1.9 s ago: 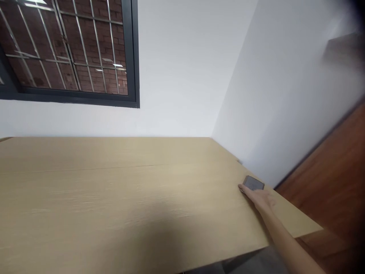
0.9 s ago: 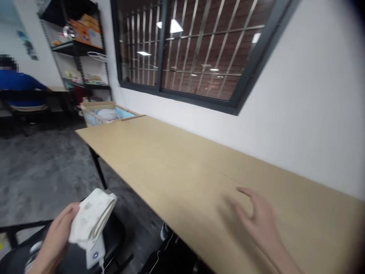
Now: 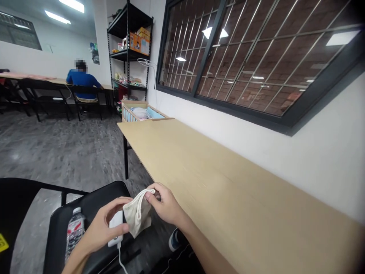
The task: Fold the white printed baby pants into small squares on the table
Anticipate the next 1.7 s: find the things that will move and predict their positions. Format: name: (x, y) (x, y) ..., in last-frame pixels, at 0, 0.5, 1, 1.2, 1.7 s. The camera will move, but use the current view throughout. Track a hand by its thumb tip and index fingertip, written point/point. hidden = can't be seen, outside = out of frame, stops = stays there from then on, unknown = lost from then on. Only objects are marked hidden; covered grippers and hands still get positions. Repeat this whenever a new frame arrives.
white printed baby pants: (139, 212) (151, 216) (266, 240) (261, 238) (227, 222)
left hand: (129, 224)/(132, 204) (140, 183)/(138, 181) (209, 180)/(208, 173) (233, 176)/(226, 175) (223, 176)/(219, 173)
right hand: (147, 192)/(145, 194) (177, 207)/(172, 204) (326, 235)/(315, 230) (322, 222)/(306, 214) (265, 202)/(260, 199)

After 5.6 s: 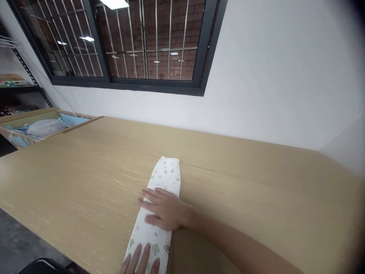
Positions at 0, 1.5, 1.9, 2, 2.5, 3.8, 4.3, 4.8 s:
white printed baby pants: (159, 213) (171, 206) (173, 208) (174, 210) (178, 217) (175, 190) stops
right hand: (145, 222)/(136, 202) (177, 260)/(180, 252) (182, 262)/(176, 257) (186, 266)/(178, 259) (194, 251)/(191, 252) (163, 227)/(148, 212) (169, 189)/(161, 177) (180, 185)/(175, 178)

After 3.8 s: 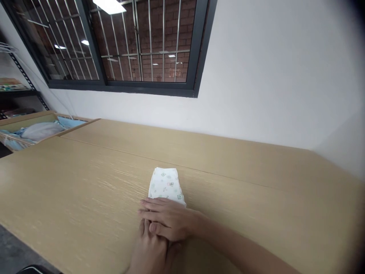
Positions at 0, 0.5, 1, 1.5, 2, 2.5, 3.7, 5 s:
white printed baby pants: (166, 192) (166, 194) (166, 193) (165, 186) (164, 178) (165, 177) (166, 177) (171, 184)
left hand: (172, 243)/(168, 223) (169, 240)/(167, 212) (157, 222)/(161, 211) (152, 197)/(153, 202) (156, 174)/(152, 178) (153, 173)/(151, 172) (169, 184)/(160, 166) (164, 188)/(164, 176)
right hand: (149, 230)/(136, 216) (160, 191)/(152, 179) (170, 187)/(166, 180) (180, 208)/(173, 200) (174, 171)/(174, 175) (175, 171)/(176, 169) (168, 180)/(168, 167) (177, 166)/(181, 164)

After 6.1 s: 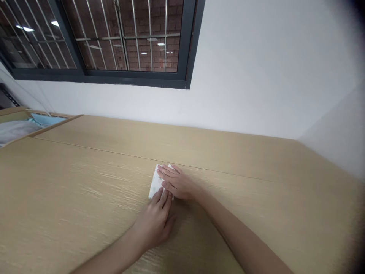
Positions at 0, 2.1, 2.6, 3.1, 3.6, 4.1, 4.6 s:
white printed baby pants: (160, 182) outside outside (135, 264) (159, 211) (161, 197) (161, 199)

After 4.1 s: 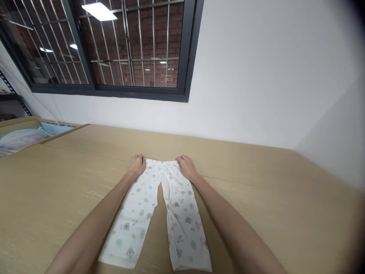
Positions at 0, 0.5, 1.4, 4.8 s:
white printed baby pants: (161, 204) (161, 205) (158, 200) (148, 209)
left hand: (147, 161)/(144, 159) (169, 176)/(168, 178) (199, 254)/(198, 268) (134, 254)/(143, 246)
right hand: (179, 161)/(176, 162) (179, 161)/(177, 160) (178, 161)/(178, 160) (145, 177)/(140, 166)

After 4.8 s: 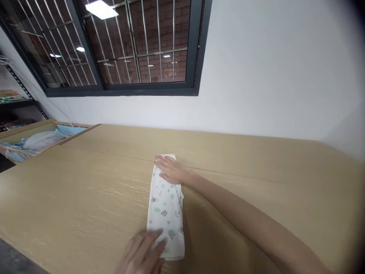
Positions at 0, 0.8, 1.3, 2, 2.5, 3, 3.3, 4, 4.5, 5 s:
white printed baby pants: (167, 207) (167, 206) (167, 207) (165, 185) (166, 185) (165, 186) (165, 189) (164, 186) (170, 193) (169, 185)
left hand: (158, 251)/(165, 243) (154, 254)/(164, 256) (154, 249)/(162, 234) (159, 162)/(159, 163) (176, 217)/(170, 199) (175, 224)/(170, 204) (173, 224)/(170, 203) (154, 208)/(159, 203) (160, 209)/(160, 211) (158, 186)/(156, 190)
right hand: (160, 175)/(154, 163) (178, 268)/(164, 258) (188, 238)/(174, 228) (170, 163)/(167, 161) (151, 190)/(145, 176) (155, 195)/(148, 183) (159, 180)/(152, 167) (171, 198)/(168, 187) (185, 213)/(178, 204) (180, 177)/(181, 182)

